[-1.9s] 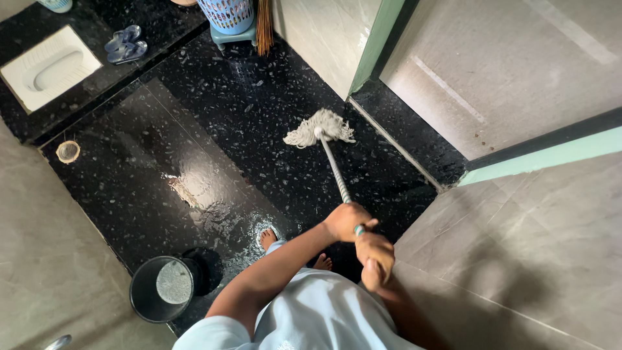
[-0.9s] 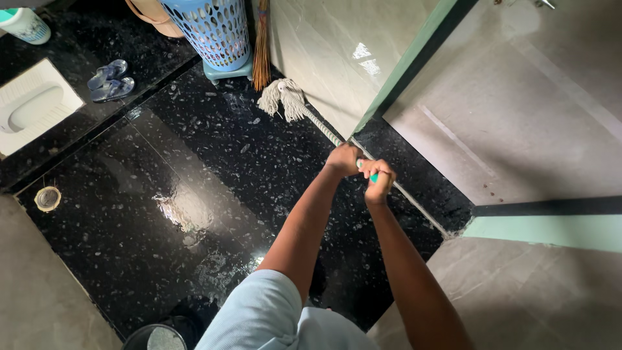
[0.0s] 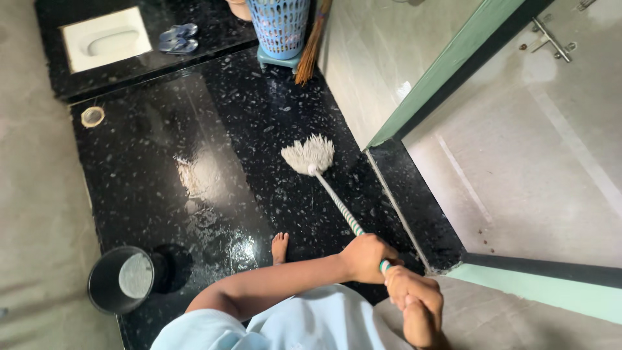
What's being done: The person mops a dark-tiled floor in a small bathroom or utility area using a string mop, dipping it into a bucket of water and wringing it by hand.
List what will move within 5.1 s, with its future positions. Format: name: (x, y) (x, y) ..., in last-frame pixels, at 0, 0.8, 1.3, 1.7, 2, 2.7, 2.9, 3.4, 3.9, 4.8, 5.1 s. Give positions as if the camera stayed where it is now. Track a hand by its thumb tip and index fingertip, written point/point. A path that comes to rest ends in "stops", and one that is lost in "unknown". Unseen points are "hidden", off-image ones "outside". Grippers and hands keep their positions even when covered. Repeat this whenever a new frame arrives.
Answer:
string mop with striped handle: (338, 202) (368, 247) (334, 171) (313, 180) (319, 235) (313, 194) (300, 165) (300, 174) (324, 239) (290, 161) (308, 200)
left hand: (394, 272)/(391, 265) (433, 298)/(415, 298) (360, 195)/(360, 187) (338, 206)/(335, 199) (348, 295)/(349, 271) (354, 246)/(345, 225) (334, 196)/(324, 178) (321, 220)/(323, 207) (380, 324)/(380, 320) (324, 194)/(326, 190) (353, 267)/(353, 252)
right hand: (408, 294)/(406, 303) (459, 341)/(449, 341) (369, 198)/(363, 200) (328, 220)/(334, 226) (340, 302)/(348, 300) (325, 226)/(323, 222) (309, 186)/(314, 188) (304, 214)/(310, 218) (339, 300)/(342, 302) (300, 190)/(302, 182) (324, 258)/(324, 245)

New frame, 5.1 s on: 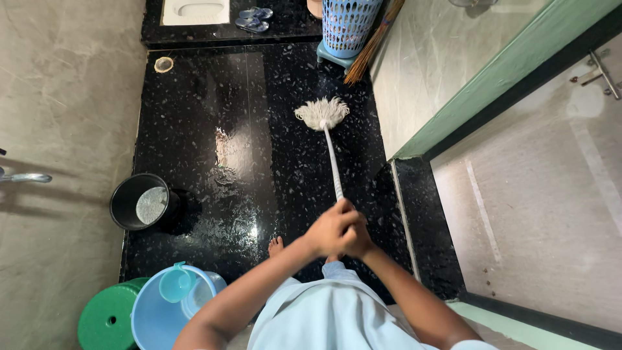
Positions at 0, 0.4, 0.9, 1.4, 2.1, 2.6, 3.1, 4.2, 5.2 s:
string mop with striped handle: (334, 167) (330, 213) (328, 166) (349, 151) (365, 214) (370, 153) (370, 147) (357, 192) (364, 143)
left hand: (355, 232)/(360, 221) (332, 300)/(339, 283) (316, 215)/(320, 199) (352, 205)/(354, 187) (371, 320)/(383, 290) (399, 199)/(400, 183) (393, 186)/(404, 171) (352, 244)/(359, 250) (382, 189)/(382, 184)
right hand: (331, 231)/(335, 220) (309, 288)/(310, 273) (297, 213)/(301, 207) (330, 197)/(332, 191) (348, 280)/(352, 259) (375, 186)/(376, 185) (384, 177)/(381, 185) (334, 244)/(346, 260) (366, 170)/(366, 174)

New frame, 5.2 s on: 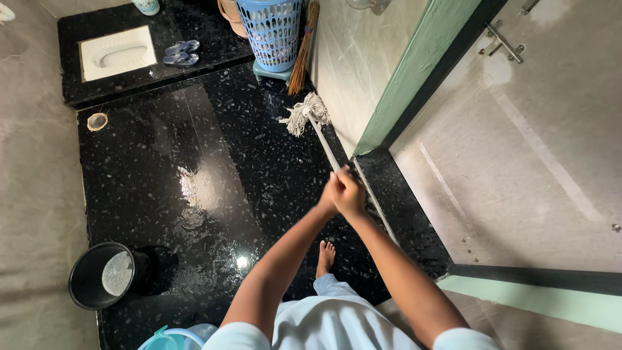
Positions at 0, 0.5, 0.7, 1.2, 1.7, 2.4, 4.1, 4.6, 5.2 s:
string mop with striped handle: (325, 146) (347, 203) (345, 215) (333, 176) (321, 142) (277, 129) (96, 159) (23, 165) (35, 106)
left hand: (354, 185)/(352, 179) (406, 269)/(404, 259) (396, 284)/(398, 272) (353, 217)/(360, 220) (356, 192)/(346, 186) (268, 101)/(253, 125) outside (109, 191)/(88, 189) (85, 161)/(86, 164)
right hand: (333, 173)/(335, 176) (390, 258)/(388, 255) (367, 272)/(374, 279) (337, 221)/(340, 226) (332, 183)/(331, 184) (272, 143)/(276, 141) (140, 185)/(162, 181) outside outside/(4, 153)

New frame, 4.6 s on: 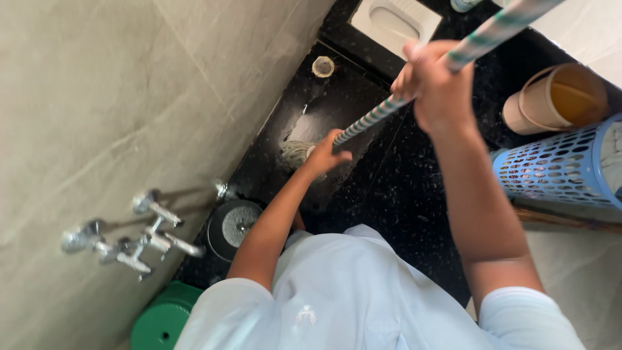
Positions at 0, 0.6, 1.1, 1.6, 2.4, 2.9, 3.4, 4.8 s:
string mop with striped handle: (379, 113) (399, 64) (397, 87) (357, 141) (343, 193) (360, 214) (354, 193) (349, 148)
left hand: (353, 155)/(341, 134) (353, 109)/(348, 108) (336, 177)/(310, 150) (293, 233)/(275, 206) (241, 264)/(236, 240) (274, 244)/(275, 221) (291, 233)/(286, 220) (319, 190)/(284, 165)
right hand: (409, 48)/(414, 79) (364, 55)/(363, 79) (422, 25)/(416, 54) (389, 88)/(386, 111) (364, 164)/(360, 173) (361, 221)/(328, 213) (287, 253)/(291, 225) (310, 200)/(288, 194)

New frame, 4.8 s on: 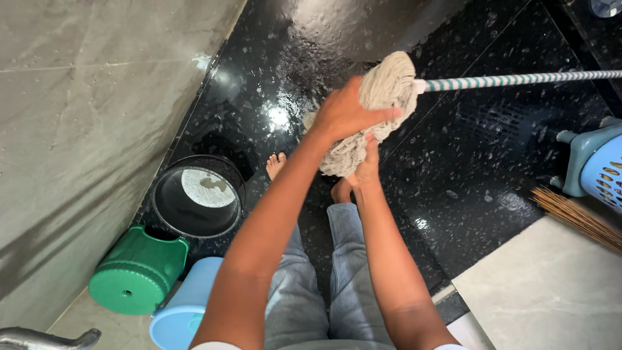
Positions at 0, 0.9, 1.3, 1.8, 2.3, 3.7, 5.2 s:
string mop with striped handle: (466, 83) (520, 60) (577, 72) (590, 70) (555, 42) (575, 120) outside
left hand: (396, 121)/(365, 74) (428, 125)/(420, 61) (446, 174)/(460, 82) (469, 146)/(460, 96) (431, 151)/(400, 93) (501, 181)/(535, 150) (518, 267)/(566, 195)
right hand: (376, 134)/(354, 118) (449, 134)/(414, 81) (455, 141)/(417, 83) (450, 142)/(414, 89) (434, 118)/(400, 69) (476, 173)/(453, 134) (445, 204)/(425, 149)

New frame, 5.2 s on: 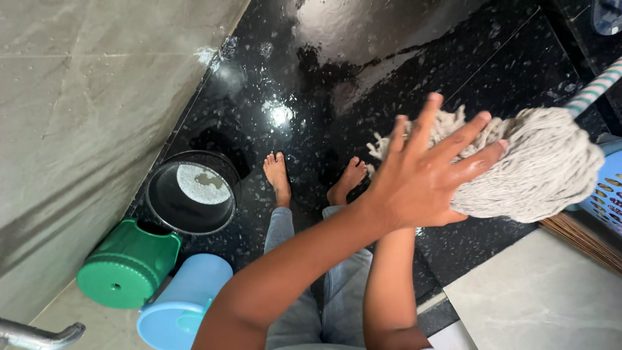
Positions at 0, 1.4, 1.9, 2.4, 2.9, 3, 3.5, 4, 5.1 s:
string mop with striped handle: (573, 109) (435, 111) (434, 127) (536, 200) (539, 150) (553, 146) (525, 118) (591, 222) outside
left hand: (469, 218)/(506, 147) (324, 196)/(332, 171) (303, 180)/(305, 159) (611, 281)/outside (585, 178)/(584, 172) (581, 164)/(570, 159) (497, 145)/(495, 138) (519, 236)/(533, 244) outside
right hand: (406, 168)/(388, 120) (496, 75)/(457, 81) (456, 99)/(446, 116) (454, 164)/(457, 171) (563, 152)/(550, 139) outside/(616, 151) (564, 161)/(552, 173) outside outside

